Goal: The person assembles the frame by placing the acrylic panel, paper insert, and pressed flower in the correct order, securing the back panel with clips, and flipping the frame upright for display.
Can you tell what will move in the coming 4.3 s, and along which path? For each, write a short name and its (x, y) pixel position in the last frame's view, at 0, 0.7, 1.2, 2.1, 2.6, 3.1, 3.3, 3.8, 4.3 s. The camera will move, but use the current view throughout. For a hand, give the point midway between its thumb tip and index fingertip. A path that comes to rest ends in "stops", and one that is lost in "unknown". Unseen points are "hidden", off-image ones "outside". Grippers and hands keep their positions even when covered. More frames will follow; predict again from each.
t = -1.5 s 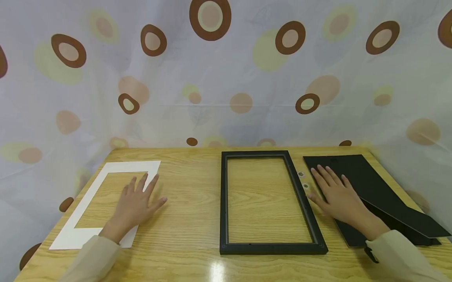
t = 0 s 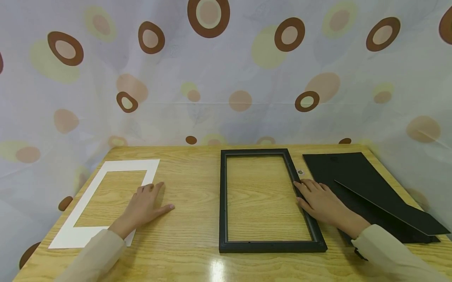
clear acrylic panel: (182, 198) (182, 198) (182, 198) (182, 198) (182, 198) (181, 197) (181, 197) (180, 194) (179, 186)
left hand: (176, 191) (175, 189) (174, 190) (174, 190) (171, 189) (170, 187) (168, 184) (163, 178) (158, 168)

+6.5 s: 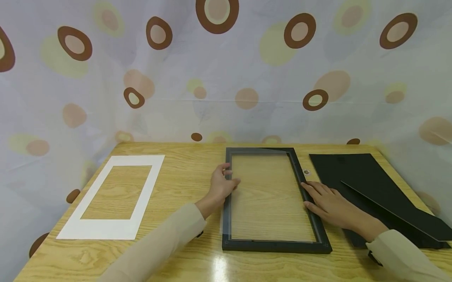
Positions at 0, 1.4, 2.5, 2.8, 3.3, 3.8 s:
left hand: (240, 170) (246, 173) (245, 179) (242, 178) (215, 172) (180, 170)

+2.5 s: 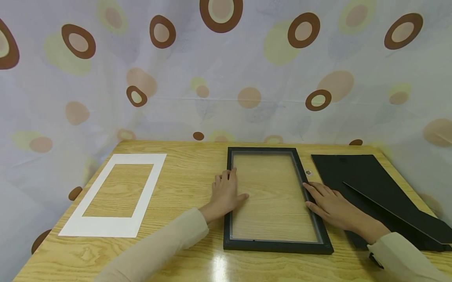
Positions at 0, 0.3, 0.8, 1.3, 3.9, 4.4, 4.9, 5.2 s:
left hand: (247, 179) (244, 177) (217, 171) (181, 169) (110, 182) (111, 183) (113, 180) (114, 177)

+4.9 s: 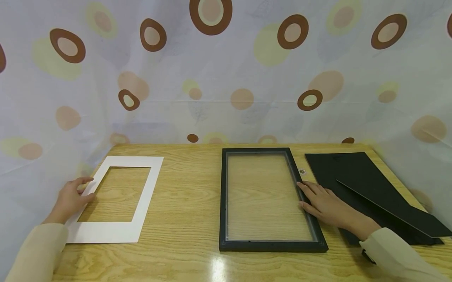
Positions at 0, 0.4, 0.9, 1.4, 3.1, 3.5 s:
white paper mat insert: (113, 194) (114, 193) (114, 193) (116, 190) (174, 179) hidden
left hand: (106, 185) (108, 182) (106, 181) (106, 177) (159, 167) unknown

